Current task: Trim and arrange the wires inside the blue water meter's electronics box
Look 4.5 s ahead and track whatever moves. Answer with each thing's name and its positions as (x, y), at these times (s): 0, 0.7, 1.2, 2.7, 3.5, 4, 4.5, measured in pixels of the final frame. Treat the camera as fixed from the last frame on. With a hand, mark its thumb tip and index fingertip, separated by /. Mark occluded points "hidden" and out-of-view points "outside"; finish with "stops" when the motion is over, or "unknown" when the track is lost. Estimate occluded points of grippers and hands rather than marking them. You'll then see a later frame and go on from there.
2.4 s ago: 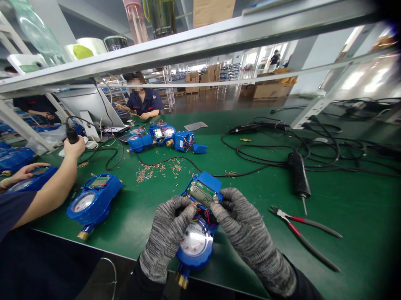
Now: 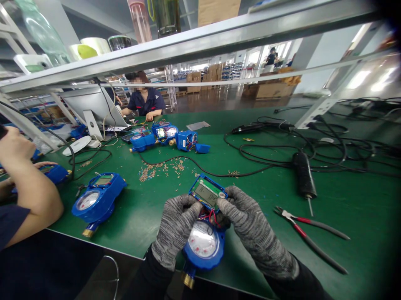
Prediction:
left hand: (204, 203)/(203, 212) (202, 209)/(194, 174) (193, 201)/(187, 186) (192, 203)/(194, 206) (192, 206)/(192, 205) stops
right hand: (218, 199)/(221, 200) (217, 199)/(218, 200) (214, 192)/(215, 196) (209, 198)/(214, 199) (211, 200)/(215, 200) (210, 210)/(213, 206) (210, 209)/(214, 206)

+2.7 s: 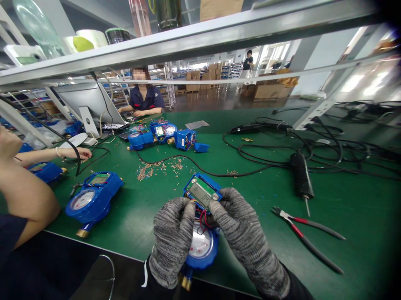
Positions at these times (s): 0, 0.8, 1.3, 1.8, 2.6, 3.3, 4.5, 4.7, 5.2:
blue water meter with round dial: (201, 234) (202, 235) (200, 236) (202, 236) (208, 236) (200, 232) (190, 235) (192, 234) (196, 229)
LCD module with blue flip cover: (202, 193) (202, 193) (203, 193) (204, 193) (206, 193) (198, 183) (186, 191) stops
left hand: (191, 203)/(192, 207) (191, 206)/(190, 206) (188, 206)/(188, 206) (190, 205)/(190, 204) (200, 207)/(198, 210) (194, 191)/(191, 188) (181, 200)/(177, 200) (184, 202)/(180, 201) (185, 197)/(188, 200)
right hand: (209, 199)/(214, 200) (211, 200)/(215, 201) (210, 211)/(213, 207) (210, 210)/(214, 207) (216, 201)/(219, 200) (216, 192)/(213, 178) (195, 205)/(194, 208) (200, 203)/(199, 206) (265, 217)/(274, 197)

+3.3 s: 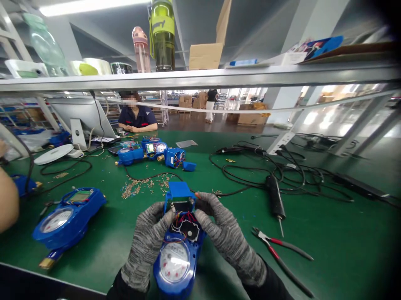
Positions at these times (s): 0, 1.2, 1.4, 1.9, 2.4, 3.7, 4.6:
blue water meter with round dial: (179, 252) (169, 256) (172, 255) (175, 248) (176, 247) (176, 250) (180, 251)
LCD module with blue flip cover: (180, 201) (169, 209) (169, 211) (171, 211) (172, 213) (169, 216) (170, 216)
red-handled cutting pliers: (278, 251) (278, 251) (278, 251) (278, 251) hidden (199, 242) (200, 237)
left hand: (176, 209)/(174, 206) (164, 218)/(160, 219) (166, 221)/(163, 220) (167, 215)/(170, 218) (170, 219)/(173, 213) (169, 220)/(170, 216) (172, 224)/(171, 221)
right hand: (195, 210)/(194, 196) (177, 224)/(175, 227) (182, 221)/(181, 225) (242, 236)/(249, 216) unknown

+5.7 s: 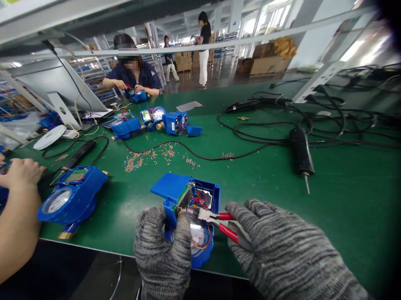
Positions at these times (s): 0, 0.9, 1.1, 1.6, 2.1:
right hand: (244, 227)/(233, 217) (236, 224)/(231, 203) (235, 224)/(230, 201) (235, 223)/(230, 201) (238, 225)/(231, 201)

